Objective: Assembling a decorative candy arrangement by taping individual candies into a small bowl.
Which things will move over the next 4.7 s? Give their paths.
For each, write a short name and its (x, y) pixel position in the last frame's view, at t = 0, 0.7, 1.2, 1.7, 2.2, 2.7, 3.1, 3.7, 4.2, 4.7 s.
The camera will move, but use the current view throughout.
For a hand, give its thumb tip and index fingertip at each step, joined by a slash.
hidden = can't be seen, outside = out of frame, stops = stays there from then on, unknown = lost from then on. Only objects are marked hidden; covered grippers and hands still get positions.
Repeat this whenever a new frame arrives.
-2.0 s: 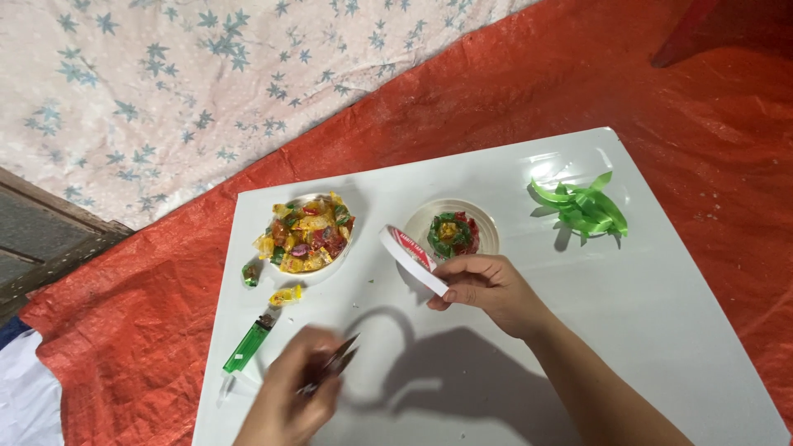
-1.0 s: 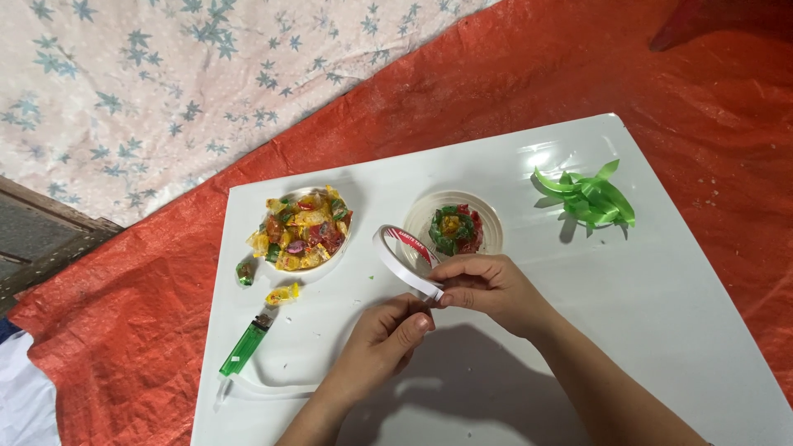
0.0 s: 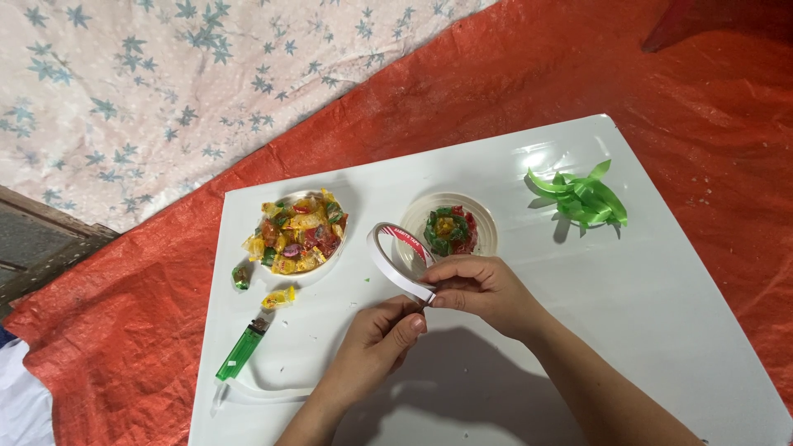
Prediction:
roll of white double-sided tape: (401, 261) (401, 262) (400, 263) (400, 263) (398, 264) (399, 259) (413, 239) (399, 258) (386, 279) (387, 289)
pink thread snips with black blades: (415, 306) (414, 307) (412, 308) (411, 307) (411, 308) (410, 306) (340, 357) hidden hidden (311, 404)
left hand: (422, 317)/(410, 343) (421, 317)/(413, 343) (421, 316)/(409, 345) (419, 316)/(419, 341) (419, 315)/(415, 341) (415, 313)/(421, 329) (354, 366)/(349, 337) (362, 392)/(362, 356) (420, 337)/(429, 325) (358, 314)/(359, 318)
right hand: (433, 302)/(420, 283) (431, 303)/(418, 284) (431, 304)/(418, 284) (431, 304)/(419, 285) (430, 303)/(418, 286) (432, 303)/(421, 277) (448, 291)/(436, 260) (433, 310)/(418, 274) (418, 329)/(400, 297) (419, 325)/(401, 305)

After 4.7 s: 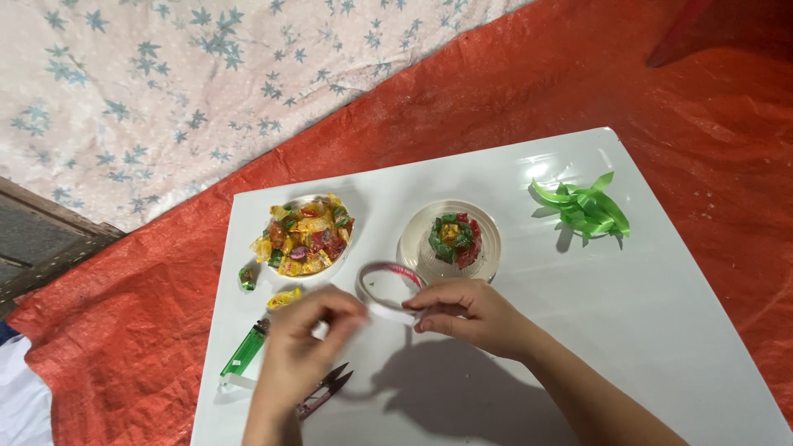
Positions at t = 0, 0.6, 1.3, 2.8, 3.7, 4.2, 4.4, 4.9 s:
roll of white double-sided tape: (392, 292) (394, 365) stops
red wrapped candy: hidden hidden (298, 237) (452, 267) (446, 272) (450, 285) stops
left hand: (363, 315)/(364, 319) (312, 245)/(284, 209) (305, 241)/(270, 203) (441, 285)/(419, 235) (430, 282)/(400, 233) (438, 287)/(415, 238) (426, 276)/(414, 233) (441, 286)/(404, 227)
right hand: (422, 327)/(405, 308) (422, 396)/(399, 392) (423, 373)/(399, 356) (469, 263)/(463, 259) (458, 276)/(450, 258) (464, 269)/(451, 268) stops

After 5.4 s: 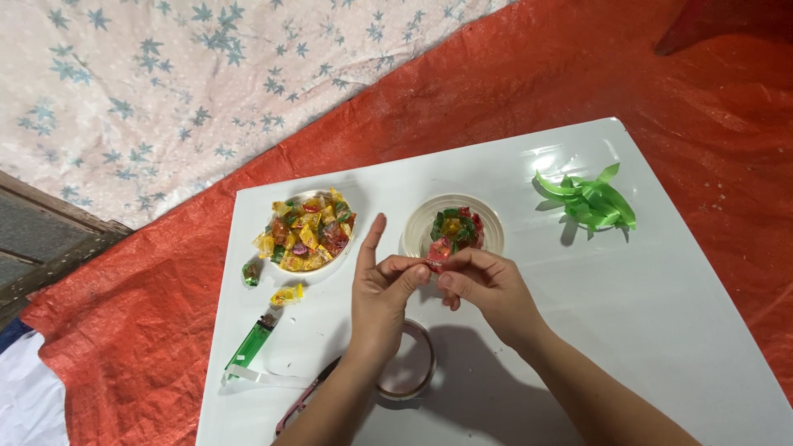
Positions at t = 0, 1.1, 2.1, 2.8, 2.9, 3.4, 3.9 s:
red wrapped candy: (437, 256) (453, 287) (450, 247) (446, 250) stops
left hand: (426, 267)/(381, 221) (435, 286)/(417, 232) (418, 279)/(431, 265) (417, 280)/(436, 266) (418, 280)/(438, 266) (414, 278)/(436, 268) (420, 280)/(441, 273)
right hand: (445, 275)/(437, 269) (454, 299)/(431, 264) (460, 262)/(466, 221) (454, 265)/(465, 219) (450, 268)/(461, 220) (442, 272)/(446, 240) (449, 272)/(453, 238)

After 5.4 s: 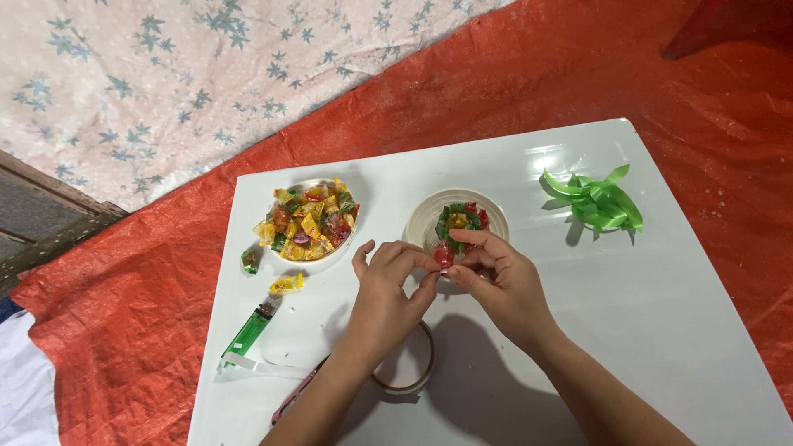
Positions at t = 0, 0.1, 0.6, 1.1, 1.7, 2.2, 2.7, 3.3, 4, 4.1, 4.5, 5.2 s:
red wrapped candy: (444, 256) (443, 257) (451, 256) (440, 261) (444, 258) (436, 259) (449, 255) (446, 255) (444, 260) (443, 262) (448, 260) (466, 250)
left hand: (434, 275)/(436, 270) (435, 277)/(437, 270) (427, 267)/(428, 262) (443, 278)/(447, 277) (440, 279)/(442, 274) (428, 280)/(435, 279) (439, 274)/(441, 259) (440, 278)/(440, 277) (433, 281)/(432, 284) (431, 282)/(430, 284) (435, 281)/(438, 282) (464, 335)/(451, 357)
right hand: (450, 273)/(451, 236) (449, 273)/(451, 237) (460, 273)/(462, 235) (452, 275)/(466, 241) (453, 274)/(471, 244) (453, 272)/(465, 219) (460, 268)/(483, 210) (453, 279)/(489, 216) (453, 280)/(477, 220) (451, 282)/(476, 219) (456, 279)/(483, 226) (482, 264)/(502, 214)

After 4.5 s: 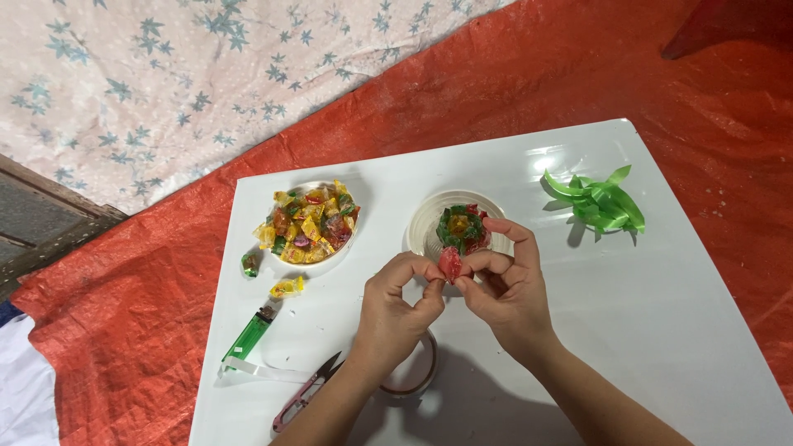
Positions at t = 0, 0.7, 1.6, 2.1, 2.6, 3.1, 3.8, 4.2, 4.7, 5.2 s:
red wrapped candy: (450, 263) (467, 252) (429, 264) (426, 250) (459, 256) (464, 258) (467, 256) (468, 256) (467, 256) (468, 247)
left hand: (436, 283)/(439, 285) (467, 339)/(453, 360) (432, 272)/(429, 256) (421, 255)/(417, 241) (452, 263)/(455, 255) (453, 266)/(458, 257) (455, 262)/(459, 256) (456, 261)/(458, 255) (457, 260)/(458, 256) (449, 256)/(442, 241)
right hand: (458, 282)/(485, 228) (484, 266)/(504, 216) (509, 245)/(497, 231) (461, 274)/(490, 189) (463, 274)/(474, 197) (463, 270)/(473, 208) (461, 271)/(473, 208) (462, 274)/(473, 207) (451, 271)/(470, 207) (451, 267)/(471, 209)

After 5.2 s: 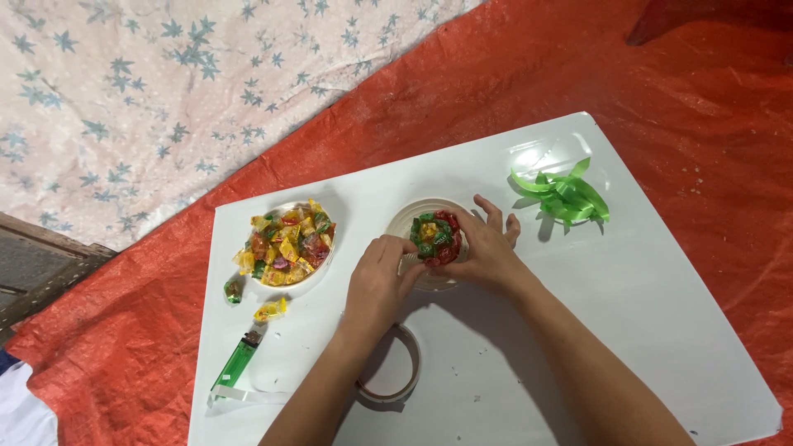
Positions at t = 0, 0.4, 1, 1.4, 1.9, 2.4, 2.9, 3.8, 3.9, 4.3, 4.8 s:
left hand: (421, 265)/(412, 250) (425, 267)/(393, 209) (428, 265)/(394, 208) (430, 268)/(394, 212) (427, 273)/(414, 221) (437, 269)/(413, 222) (429, 269)/(405, 217) (428, 269)/(395, 212) (430, 269)/(394, 211) (420, 265)/(390, 211) (391, 262)/(381, 215)
right hand: (426, 274)/(441, 215) (426, 272)/(440, 214) (429, 269)/(438, 213) (428, 272)/(437, 209) (430, 272)/(433, 213) (438, 273)/(437, 209) (437, 262)/(451, 195) (432, 265)/(441, 203) (433, 263)/(441, 203) (436, 267)/(449, 193) (435, 269)/(451, 193)

